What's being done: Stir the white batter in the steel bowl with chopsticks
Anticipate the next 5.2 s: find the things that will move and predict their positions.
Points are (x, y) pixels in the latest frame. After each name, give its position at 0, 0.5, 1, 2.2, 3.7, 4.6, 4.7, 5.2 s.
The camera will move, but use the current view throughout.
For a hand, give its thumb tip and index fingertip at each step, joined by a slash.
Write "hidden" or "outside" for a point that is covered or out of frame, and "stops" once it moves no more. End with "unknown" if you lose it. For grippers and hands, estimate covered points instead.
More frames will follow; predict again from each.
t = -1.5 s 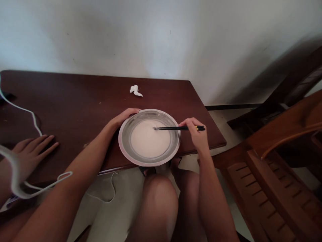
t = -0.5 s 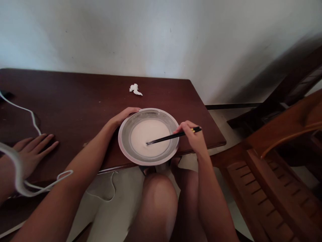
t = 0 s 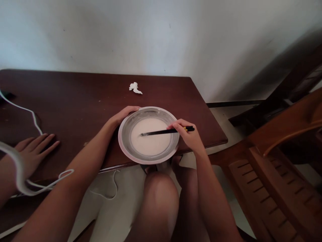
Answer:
pair of black chopsticks: (168, 131) (176, 126) (180, 131) (176, 134) (182, 130) (170, 133) (172, 126) (184, 128)
right hand: (175, 123)/(171, 129) (182, 118)/(177, 126) (188, 114)/(182, 124) (183, 118)/(178, 127) (187, 116)/(183, 125) (178, 121)/(175, 127) (178, 120)/(175, 126) (189, 115)/(184, 124)

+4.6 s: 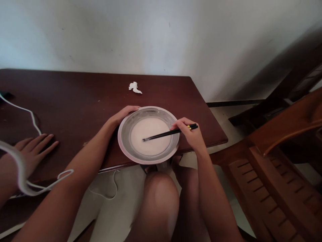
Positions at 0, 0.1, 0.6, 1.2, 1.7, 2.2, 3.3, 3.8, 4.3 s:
pair of black chopsticks: (170, 132) (172, 126) (184, 128) (168, 133) (172, 127) (183, 126) (171, 128) (183, 127) (185, 132)
right hand: (178, 120)/(175, 127) (178, 119)/(175, 125) (190, 114)/(184, 124) (175, 123)/(172, 130) (180, 118)/(177, 127) (191, 113)/(186, 121) (177, 119)/(177, 124) (187, 115)/(185, 122) (189, 115)/(186, 124)

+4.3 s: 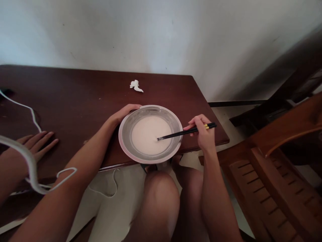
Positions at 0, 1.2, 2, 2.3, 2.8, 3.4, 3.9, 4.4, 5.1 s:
pair of black chopsticks: (186, 132) (178, 133) (175, 133) (184, 130) (172, 134) (182, 126) (179, 133) (170, 130) (171, 135)
right hand: (192, 114)/(188, 124) (183, 119)/(181, 127) (181, 120)/(178, 128) (189, 117)/(185, 124) (178, 122)/(175, 129) (185, 117)/(181, 124) (184, 118)/(181, 126) (177, 122)/(173, 128) (178, 121)/(176, 129)

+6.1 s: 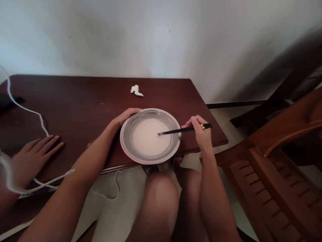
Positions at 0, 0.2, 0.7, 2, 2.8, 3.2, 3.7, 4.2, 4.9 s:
pair of black chopsticks: (184, 130) (167, 133) (179, 128) (186, 130) (183, 132) (181, 134) (169, 134) (177, 127) (170, 133)
right hand: (187, 116)/(185, 126) (173, 124)/(170, 130) (183, 119)/(179, 123) (189, 116)/(185, 124) (186, 117)/(182, 124) (184, 119)/(180, 125) (175, 125)/(172, 131) (179, 121)/(177, 126) (175, 125)/(172, 131)

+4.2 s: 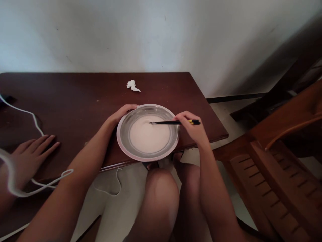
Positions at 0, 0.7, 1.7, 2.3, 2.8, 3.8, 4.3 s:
pair of black chopsticks: (175, 122) (168, 129) (181, 127) (174, 127) (186, 130) (176, 124) (185, 128)
right hand: (178, 116)/(175, 122) (173, 121)/(170, 127) (185, 113)/(182, 123) (177, 120)/(174, 128) (188, 115)/(184, 124) (179, 116)/(177, 123) (188, 113)/(185, 123)

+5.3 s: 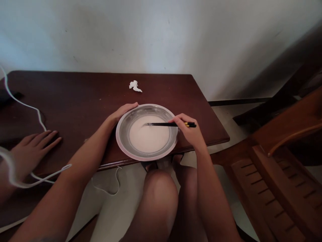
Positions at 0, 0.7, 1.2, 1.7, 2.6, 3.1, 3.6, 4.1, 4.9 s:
pair of black chopsticks: (172, 124) (168, 127) (179, 125) (175, 130) (167, 131) (171, 124) (178, 127) (166, 132) (164, 132)
right hand: (175, 118)/(172, 126) (174, 119)/(172, 127) (181, 115)/(178, 123) (179, 117)/(177, 125) (172, 121)/(169, 129) (176, 117)/(174, 125) (178, 116)/(175, 124) (171, 121)/(169, 129) (170, 122)/(168, 129)

